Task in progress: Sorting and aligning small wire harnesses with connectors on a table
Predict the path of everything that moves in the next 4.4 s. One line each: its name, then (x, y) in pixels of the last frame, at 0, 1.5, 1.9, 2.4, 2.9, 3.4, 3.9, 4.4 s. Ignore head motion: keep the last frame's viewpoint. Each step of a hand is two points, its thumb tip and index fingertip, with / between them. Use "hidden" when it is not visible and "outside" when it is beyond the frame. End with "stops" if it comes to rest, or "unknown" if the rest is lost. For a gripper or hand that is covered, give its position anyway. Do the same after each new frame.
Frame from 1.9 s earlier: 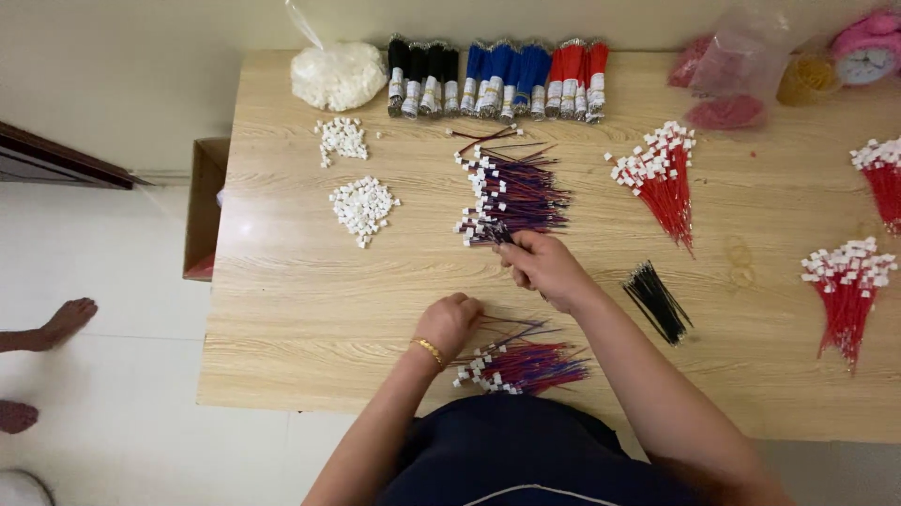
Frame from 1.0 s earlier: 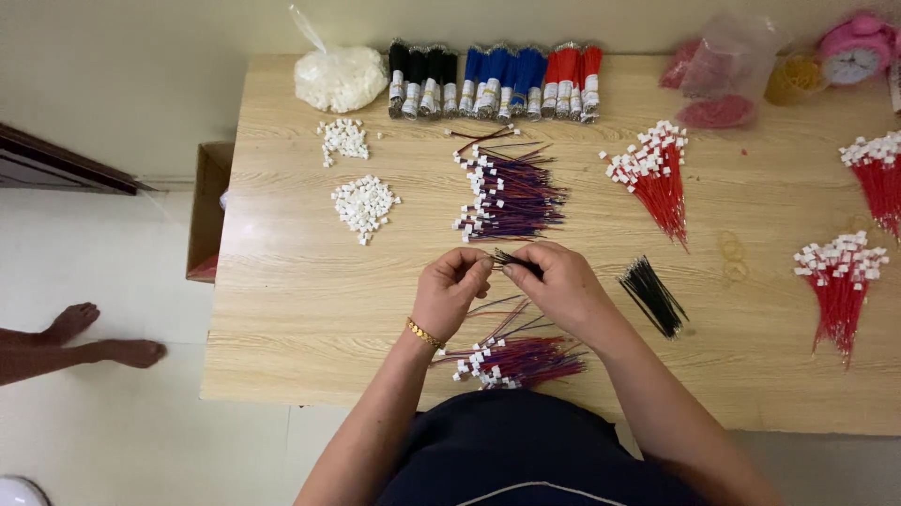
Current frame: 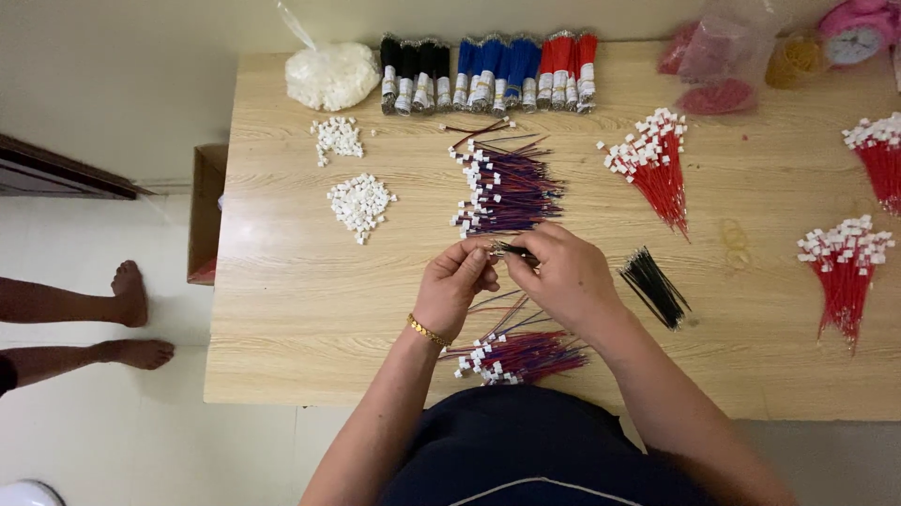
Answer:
bunch of black wires: (512, 250) (517, 249) (546, 220) (555, 224) (531, 243) (533, 254) (539, 243) (528, 249)
wire harness with white connector: (500, 256) (506, 253) (517, 245) (503, 242) (503, 242) hidden hidden hidden
wire harness with white connector: (493, 298) (493, 298) (493, 298) (490, 299) (502, 264) (511, 255) stops
left hand: (482, 252)/(493, 246) (491, 255)/(500, 252) (486, 241)/(492, 236) (466, 326)/(460, 307) (488, 268)/(488, 262) (502, 257)/(501, 252) (487, 252)/(493, 236) (492, 258)/(492, 235)
right hand: (510, 256)/(510, 247) (508, 261)/(514, 257) (537, 233)/(535, 235) (551, 230)/(547, 239) (524, 252)/(524, 254) (518, 263)/(516, 260) (518, 248)/(522, 237) (512, 252)/(519, 245)

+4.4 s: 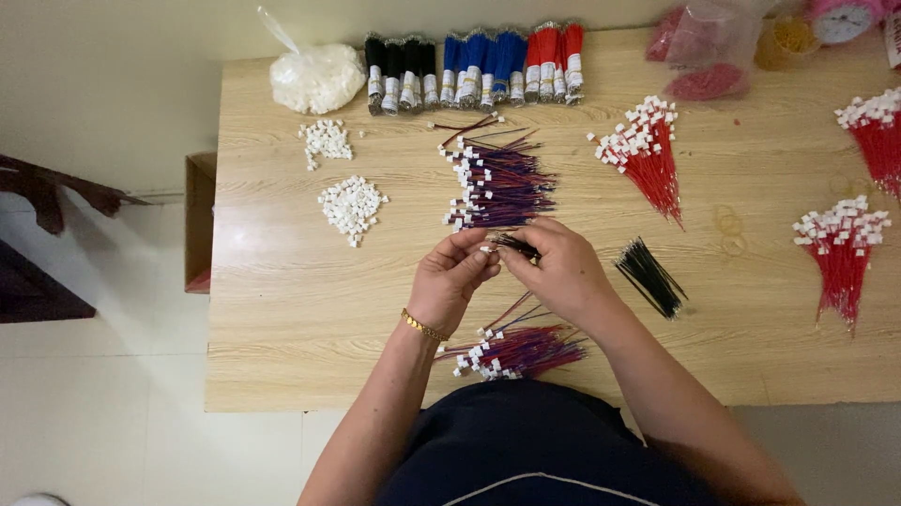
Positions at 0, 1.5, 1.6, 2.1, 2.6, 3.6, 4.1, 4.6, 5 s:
wire harness with white connector: hidden (510, 317) (507, 306) (502, 258) (503, 253) stops
left hand: (484, 256)/(483, 233) (480, 329)/(477, 320) (473, 313)/(474, 310) (496, 258)/(491, 249) (493, 259)/(493, 252) (486, 259)/(484, 239) (489, 255)/(491, 239) (491, 257)/(492, 238) (498, 256)/(500, 241)
right hand: (502, 250)/(509, 242) (519, 264)/(518, 264) (518, 263)/(519, 263) (510, 269)/(512, 265) (507, 259)/(507, 250) (502, 252)/(510, 246) stops

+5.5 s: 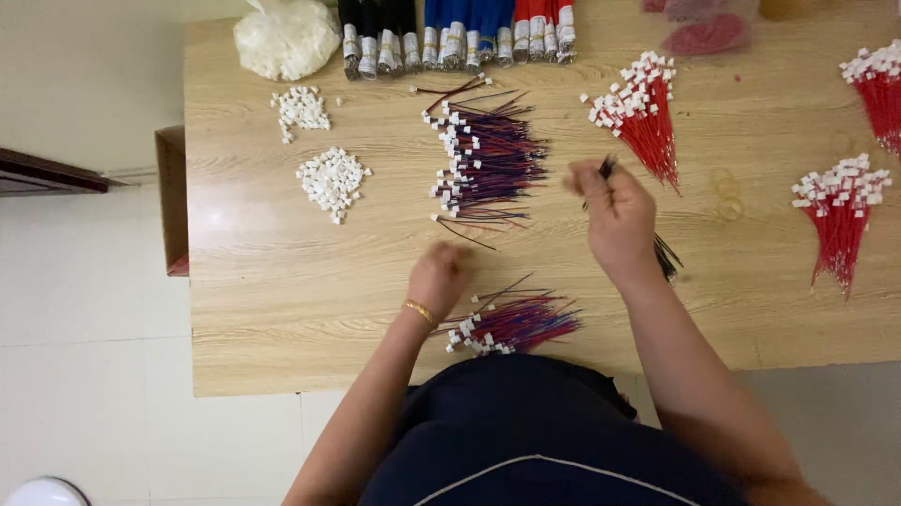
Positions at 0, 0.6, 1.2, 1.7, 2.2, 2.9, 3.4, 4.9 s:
bunch of black wires: (605, 169) (519, 217) (503, 227) (502, 225) (523, 221) (510, 230) (505, 226) (558, 198)
wire harness with white connector: hidden (498, 286) (496, 233) (496, 234) (495, 230) (493, 234) (495, 236) (478, 226)
left hand: (471, 267)/(468, 257) (470, 282)/(470, 274) (490, 236)/(487, 226) (488, 233)/(486, 230) (476, 230)/(483, 218) (480, 237)/(478, 212) (485, 239)/(479, 211) (488, 299)/(486, 286)
right hand: (588, 171)/(572, 173) (512, 225)/(512, 225) (504, 237)/(503, 244) (505, 232)/(505, 243) (506, 228)/(510, 221) (502, 236)/(504, 230) (498, 238)/(506, 237) (555, 205)/(552, 212)

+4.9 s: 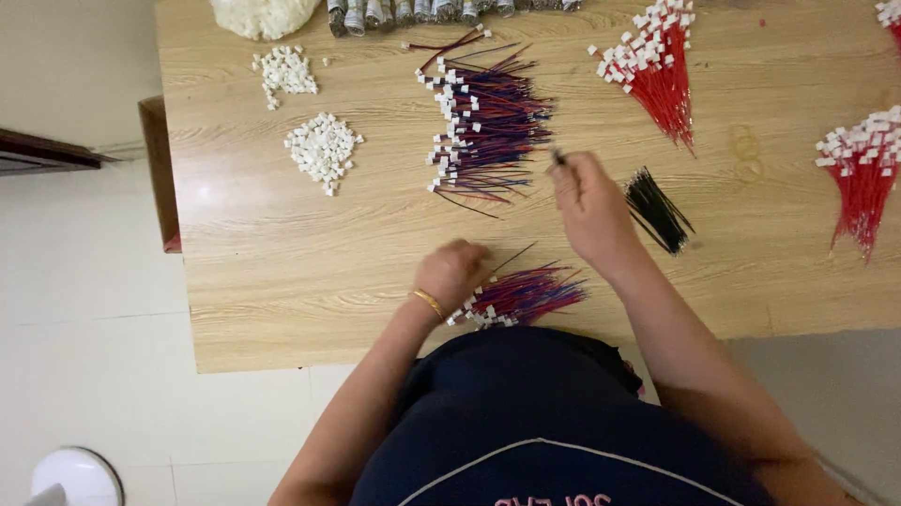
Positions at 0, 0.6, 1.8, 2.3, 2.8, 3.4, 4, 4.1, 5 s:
bunch of black wires: (560, 160) (510, 200) (523, 196) (515, 193) (514, 192) (509, 197) (585, 139) (565, 154) (506, 196)
wire harness with white connector: (508, 261) (508, 257) (495, 201) (492, 200) (494, 198) (496, 201) (473, 199) stops
left hand: (487, 270)/(486, 256) (493, 273)/(491, 264) (479, 204)/(483, 186) (476, 204)/(476, 182) (475, 204)/(476, 181) (479, 205)/(479, 187) (464, 241)/(467, 216) (476, 274)/(472, 253) (440, 250)/(443, 241)
right hand: (558, 168)/(554, 176) (511, 207)/(510, 202) (507, 202)/(512, 192) (495, 201)/(507, 190) (495, 201)/(506, 192) (491, 201)/(502, 196) (565, 137)/(559, 147) (557, 162)/(557, 162) (509, 199)/(499, 200)

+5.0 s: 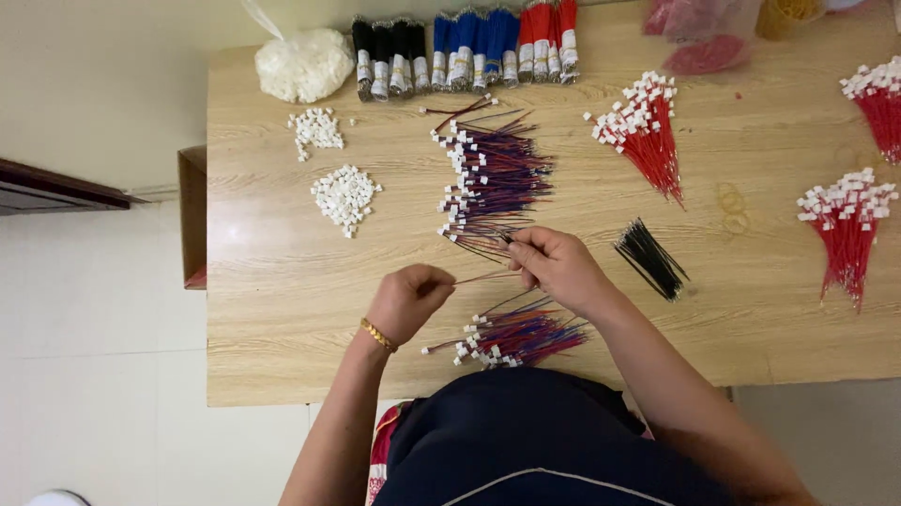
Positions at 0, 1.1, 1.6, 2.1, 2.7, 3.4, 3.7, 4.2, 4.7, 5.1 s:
bunch of black wires: (512, 242) (524, 238) (521, 239) (522, 239) (602, 192) (521, 244) stops
wire harness with white connector: (481, 277) (497, 243) (499, 243) (501, 245) (491, 242) (481, 242) (481, 242) hidden hidden hidden
wire harness with white connector: hidden hidden hidden hidden hidden (507, 311) (498, 267) (510, 247) (506, 248) (502, 248)
left hand: (451, 290)/(454, 282) (482, 246)/(481, 225) (482, 248)/(482, 227) (486, 251)/(483, 230) (467, 251)/(466, 232) (483, 316)/(477, 310) (479, 281)/(485, 266) (496, 252)/(498, 242) (492, 248)/(496, 235) (487, 250)/(491, 235)
right hand: (515, 244)/(506, 245) (508, 246)/(511, 238) (508, 247)/(513, 239) (507, 246)/(514, 239) (589, 185)/(578, 185) (522, 254)/(519, 251) (512, 251)/(512, 249) (510, 256)/(510, 253) (512, 252)/(517, 246) (511, 252)/(516, 243)

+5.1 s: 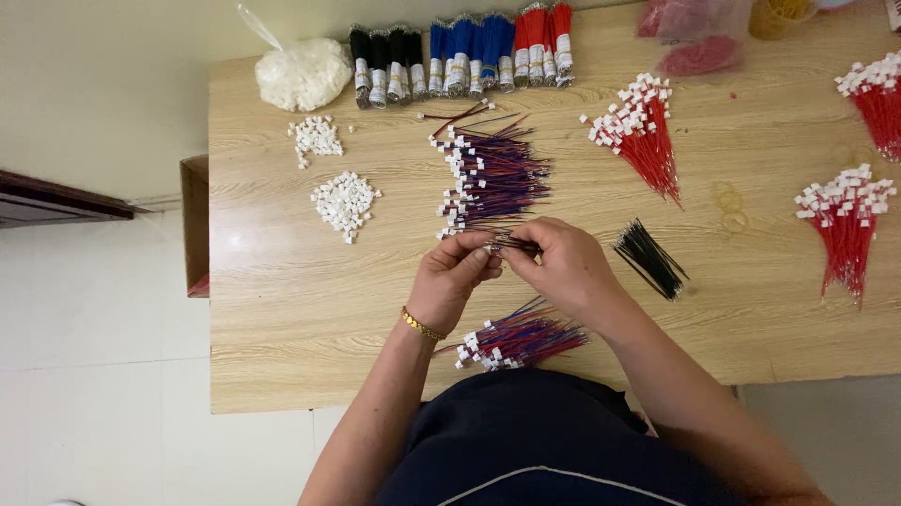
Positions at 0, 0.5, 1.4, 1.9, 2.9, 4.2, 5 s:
bunch of black wires: (520, 245) (520, 242) (518, 243) (537, 228) (506, 283) (525, 260) (521, 254)
wire harness with white connector: hidden hidden hidden hidden (499, 269) (508, 252) (506, 251)
left hand: (485, 252)/(489, 238) (484, 254)/(489, 243) (487, 255)/(492, 244) (480, 250)/(484, 242) (481, 305)/(479, 297) (488, 257)/(487, 248) (497, 256)/(494, 250)
right hand: (509, 254)/(514, 244) (506, 251)/(513, 248) (502, 256)/(514, 247) (525, 226)/(520, 227) (501, 290)/(505, 288) (511, 266)/(509, 263) (507, 266)/(506, 257)

